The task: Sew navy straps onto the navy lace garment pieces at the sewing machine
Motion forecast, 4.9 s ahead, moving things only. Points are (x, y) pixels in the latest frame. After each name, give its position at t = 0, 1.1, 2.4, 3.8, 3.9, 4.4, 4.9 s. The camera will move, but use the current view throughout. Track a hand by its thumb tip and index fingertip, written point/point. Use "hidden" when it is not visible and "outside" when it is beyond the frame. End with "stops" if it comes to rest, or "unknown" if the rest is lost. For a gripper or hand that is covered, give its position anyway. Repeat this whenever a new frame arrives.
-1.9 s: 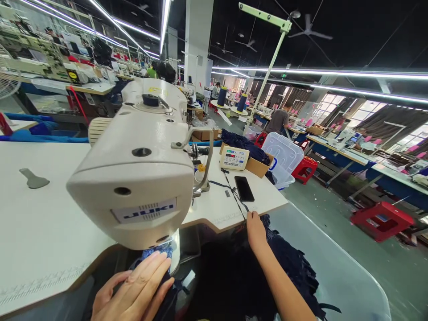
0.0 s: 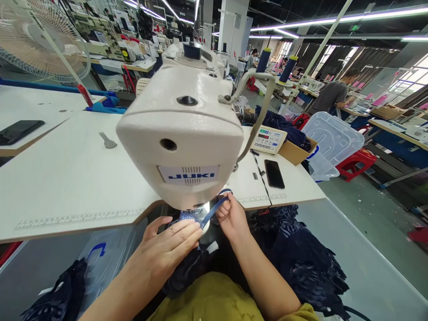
navy lace bra piece: (187, 259) (189, 262) (197, 258) (198, 257) (199, 256) stops
left hand: (190, 242)/(203, 233) (190, 240)/(202, 231) (203, 229)/(205, 216) (204, 232)/(206, 219) (204, 232)/(206, 219) (206, 229)/(206, 215) (203, 229)/(204, 214)
right hand: (227, 192)/(223, 201) (207, 211)/(210, 209) (202, 197)/(199, 203) (200, 199)/(194, 186) stops

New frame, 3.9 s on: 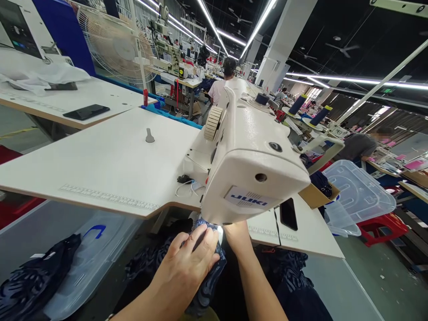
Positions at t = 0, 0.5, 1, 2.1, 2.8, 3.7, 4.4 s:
navy lace bra piece: (207, 275) (212, 271) (210, 273) (220, 303) (194, 247) (209, 260) (211, 258)
left hand: (218, 249)/(222, 236) (221, 247)/(224, 233) (218, 246)/(222, 230) (219, 295)/(205, 313) (200, 266)/(200, 265) (215, 253)/(222, 235) (219, 248)/(222, 229)
right hand: (219, 213)/(217, 198) (221, 208)/(216, 197) (219, 210)/(215, 198) (225, 273)/(223, 285) (216, 231)/(216, 242) (226, 224)/(228, 224) (228, 223)/(227, 224)

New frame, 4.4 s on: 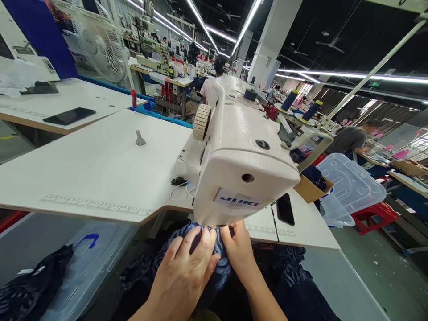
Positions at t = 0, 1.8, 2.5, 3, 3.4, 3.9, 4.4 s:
navy lace bra piece: (207, 263) (209, 244) (193, 248) (190, 249) (190, 247) (188, 248) (194, 249)
right hand: (224, 225)/(224, 225) (222, 235)/(218, 223) (220, 229)/(217, 235) (221, 226)/(223, 239) (221, 226)/(219, 238) (221, 227)/(220, 240) (220, 227)/(216, 235)

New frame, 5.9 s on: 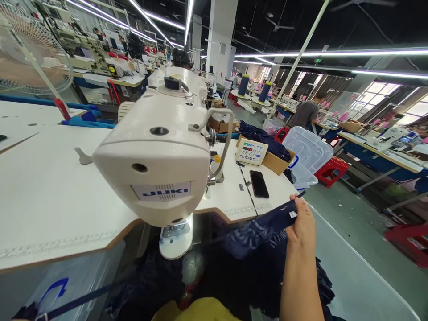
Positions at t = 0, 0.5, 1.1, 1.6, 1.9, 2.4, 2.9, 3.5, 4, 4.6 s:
navy lace bra piece: (231, 245) (182, 266) (171, 291) (179, 289) (190, 277) (189, 287) (184, 286) (184, 292) (186, 292) (170, 277)
navy strap with slider: (144, 272) (83, 264) (173, 263) (182, 265) (191, 256) (191, 271) (189, 267) (208, 256) (220, 259) (194, 224)
right hand: (297, 197)/(294, 198) (219, 234)/(216, 231) (183, 261)/(177, 260) (190, 266)/(177, 252) (202, 246)/(197, 250) (198, 271)/(192, 274) (197, 269)/(192, 272) (197, 274)/(197, 272) (199, 276)/(200, 280) (185, 238)/(183, 235)

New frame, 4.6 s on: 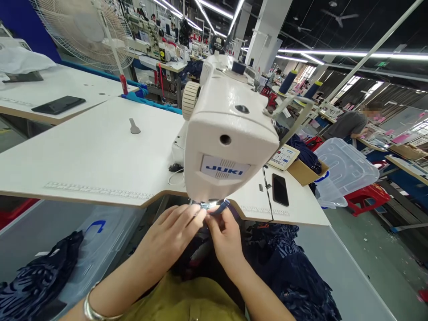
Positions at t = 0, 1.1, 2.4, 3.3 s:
navy lace bra piece: (194, 245) (188, 228) (183, 230) (188, 253)
navy strap with slider: (219, 207) (209, 208) (202, 206) (260, 243)
left hand: (196, 228)/(208, 218) (207, 227)/(214, 214) (205, 228)/(212, 212) (144, 236)/(142, 227)
right hand: (209, 217)/(207, 214) (213, 194)/(208, 195) (210, 194)/(202, 190) (242, 253)/(241, 251)

